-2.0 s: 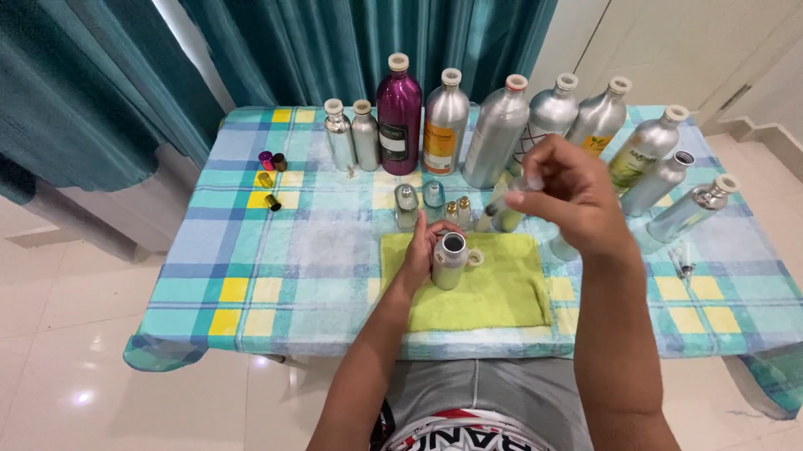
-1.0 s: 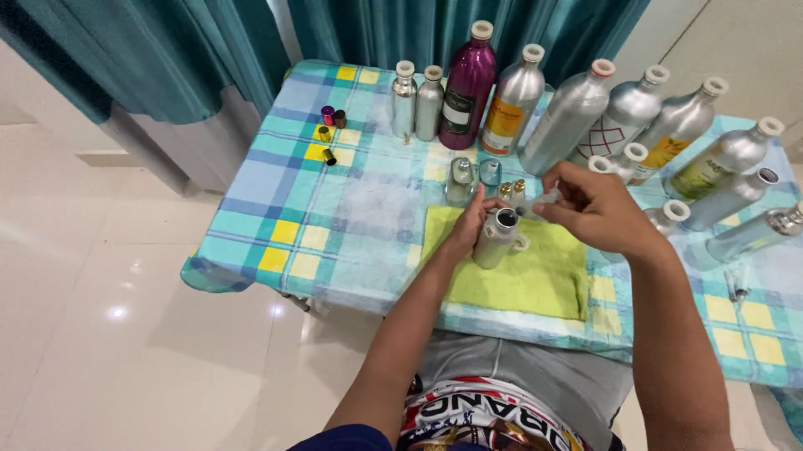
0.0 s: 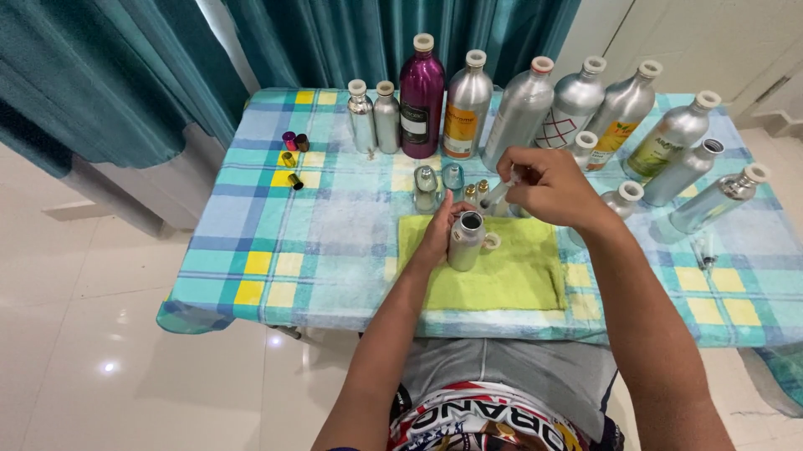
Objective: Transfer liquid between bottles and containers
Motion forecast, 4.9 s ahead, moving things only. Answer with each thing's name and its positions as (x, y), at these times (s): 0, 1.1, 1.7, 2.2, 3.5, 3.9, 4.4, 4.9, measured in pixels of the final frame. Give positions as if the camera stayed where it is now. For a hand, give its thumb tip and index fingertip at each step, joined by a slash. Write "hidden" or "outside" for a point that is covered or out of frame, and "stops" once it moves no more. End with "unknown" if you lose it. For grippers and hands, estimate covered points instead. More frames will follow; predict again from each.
clear plastic syringe: (496, 194) (491, 191) (479, 206) (474, 212) (480, 212) (481, 210) (478, 211) (476, 215)
right hand: (514, 194)/(502, 184) (511, 190)/(500, 179) (490, 196)/(487, 193) (480, 210)/(477, 207) (488, 208)/(483, 206) (490, 213)/(490, 210) (494, 207)/(491, 209) (484, 216)/(488, 212)

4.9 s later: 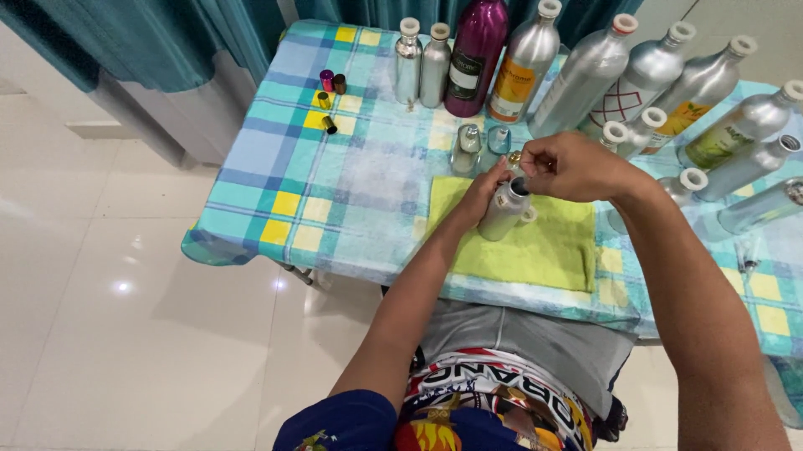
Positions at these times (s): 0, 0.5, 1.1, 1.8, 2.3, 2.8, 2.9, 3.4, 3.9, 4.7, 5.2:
clear plastic syringe: (523, 180) (528, 176) (532, 175) (537, 170) (752, 49) (768, 27) (758, 29) (691, 47) (647, 107) hidden hidden
small aluminium bottle: (504, 210) (506, 210) (506, 212) (504, 214) (506, 212) (507, 213) (506, 213) (506, 212) (498, 216) (507, 270) (501, 262)
white plastic bottle stopper: (528, 214) (528, 214) (528, 214) (528, 214) (528, 214) (528, 214) (528, 214) (528, 214) (528, 214) (540, 263) (536, 258)
left hand: (504, 157)/(514, 186) (506, 159)/(517, 184) (511, 161)/(524, 185) (510, 170)/(526, 178) (509, 165)/(508, 197) (502, 160)/(515, 199) (500, 158)/(513, 198) (499, 157)/(510, 196) (487, 159)/(511, 193) (488, 211)/(516, 253) (491, 201)/(513, 244)
right hand: (532, 183)/(536, 179) (536, 180)/(549, 172) (538, 183)/(559, 177) (528, 175)/(527, 164) outside/(715, 30) outside/(706, 42) outside/(703, 42) (718, 10)/(670, 49) (672, 84)/(649, 112) (550, 275)/(557, 267) (534, 260)/(546, 250)

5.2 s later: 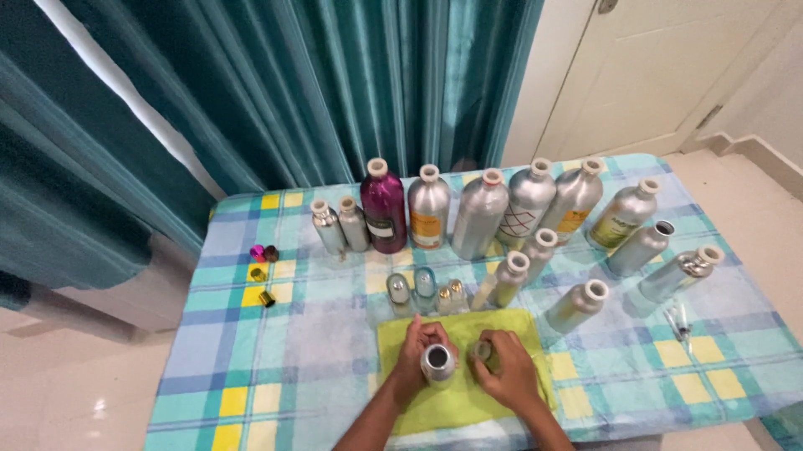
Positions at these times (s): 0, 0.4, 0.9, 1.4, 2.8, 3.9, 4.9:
small aluminium bottle: (438, 367) (433, 332) (431, 316) (438, 315) stops
white plastic bottle stopper: (482, 350) (485, 325) (487, 309) (486, 304) (490, 299) (437, 293) (441, 293)
left hand: (419, 315)/(446, 349) (418, 284)/(440, 318) (409, 269)/(440, 297) (413, 272)/(441, 298) (435, 284)/(440, 297) stops
right hand: (474, 356)/(482, 344) (473, 329)/(484, 316) (477, 313)/(488, 298) (478, 306)/(486, 294) (482, 301)/(490, 286) (429, 303)/(433, 287) (432, 304)/(434, 281)

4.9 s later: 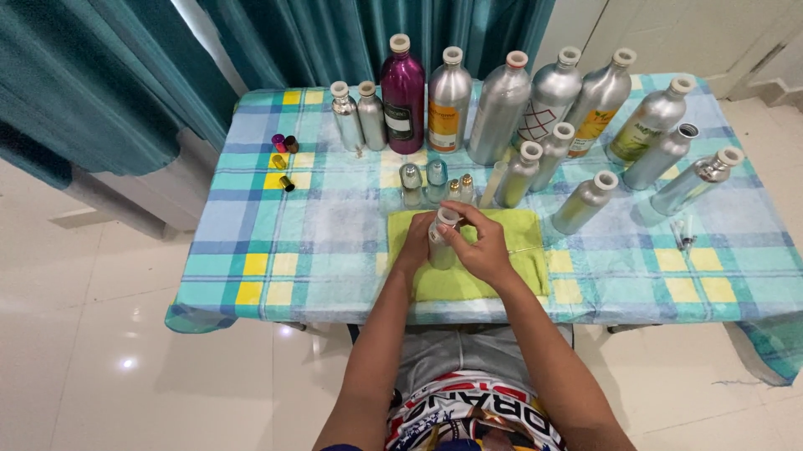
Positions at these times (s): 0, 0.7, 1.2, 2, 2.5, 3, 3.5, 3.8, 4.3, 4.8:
left hand: (439, 214)/(446, 227) (441, 213)/(448, 225) (445, 210)/(452, 224) (442, 213)/(454, 223) (442, 213)/(450, 222) (425, 205)/(454, 219) (420, 203)/(453, 214) (415, 211)/(440, 213) (414, 205)/(445, 216) (422, 200)/(457, 217)
right hand: (438, 226)/(442, 202) (446, 224)/(445, 202) (446, 222)/(444, 202) (436, 225)/(458, 210) (439, 228)/(444, 202) (429, 234)/(450, 201) (450, 225)/(443, 205) (432, 225)/(464, 208) (435, 226)/(468, 218) (444, 228)/(459, 214)

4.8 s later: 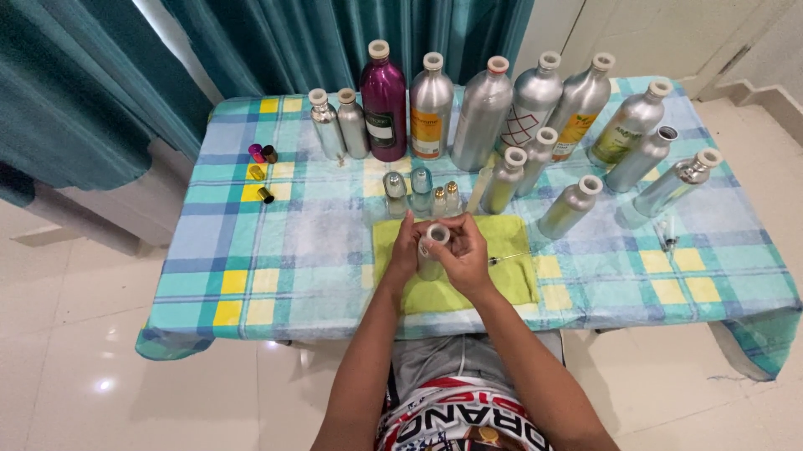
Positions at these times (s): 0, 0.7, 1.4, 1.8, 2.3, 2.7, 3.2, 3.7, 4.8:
small aluminium bottle: (430, 257) (429, 259) (431, 257) (442, 248) (578, 244) (590, 242) (576, 245) stops
white plastic bottle stopper: (437, 234) (435, 237) (433, 237) (442, 230) (588, 220) (609, 220) hidden hidden (601, 221)
small aluminium bottle: (503, 184) (503, 184) (503, 184) (503, 184) (503, 184) (503, 184) (503, 184) (508, 192) (423, 251)
white plastic bottle stopper: (514, 157) (514, 157) (514, 157) (514, 157) (514, 157) (514, 157) (514, 157) (519, 158) (423, 235)
left hand: (406, 211)/(443, 227) (407, 220)/(432, 222) (401, 219)/(432, 227) (403, 215)/(431, 229) (398, 207)/(432, 228) (400, 209)/(430, 228) (402, 209)/(431, 227) (404, 209)/(433, 228) (412, 222)/(426, 228)
right hand: (431, 241)/(445, 225) (421, 244)/(444, 231) (423, 244)/(431, 227) (425, 241)/(426, 223) (563, 227)/(583, 214) (585, 221)/(604, 214) (530, 157)/(535, 144) (508, 174)/(518, 156) (409, 238)/(419, 222)

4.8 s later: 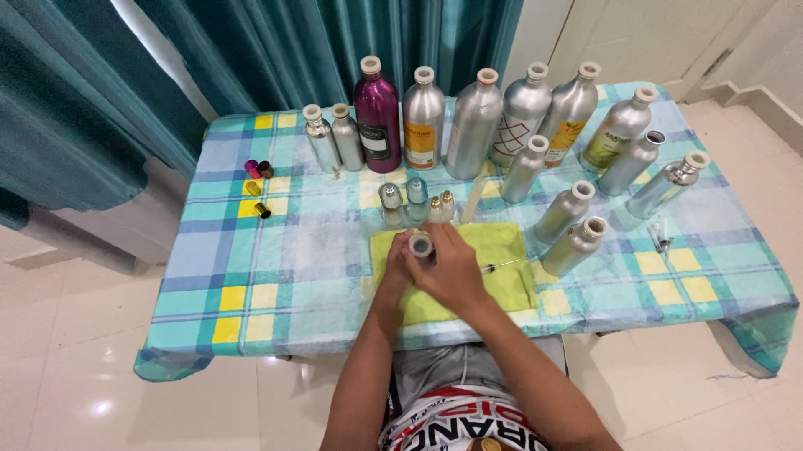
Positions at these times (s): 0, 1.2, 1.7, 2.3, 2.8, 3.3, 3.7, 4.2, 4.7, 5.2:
white plastic bottle stopper: (420, 246) (429, 238) (427, 235) (431, 233) (434, 233) (431, 235) (430, 233) (429, 235) (434, 226) (463, 248)
left hand: (409, 232)/(423, 237) (397, 217)/(427, 242) (396, 216)/(432, 241) (392, 219)/(433, 246) (388, 220)/(434, 215) (389, 221)/(434, 226) (388, 221)/(434, 225) (388, 221)/(434, 223) (377, 220)/(426, 221) (378, 220)/(429, 222)
right hand: (406, 248)/(415, 233) (424, 242)/(425, 228) (443, 253)/(420, 232) (448, 248)/(419, 241) (422, 236)/(421, 220) (416, 246)/(436, 194) (419, 241)/(431, 204) (421, 248)/(412, 214) (428, 236)/(423, 208) (450, 255)/(458, 243)

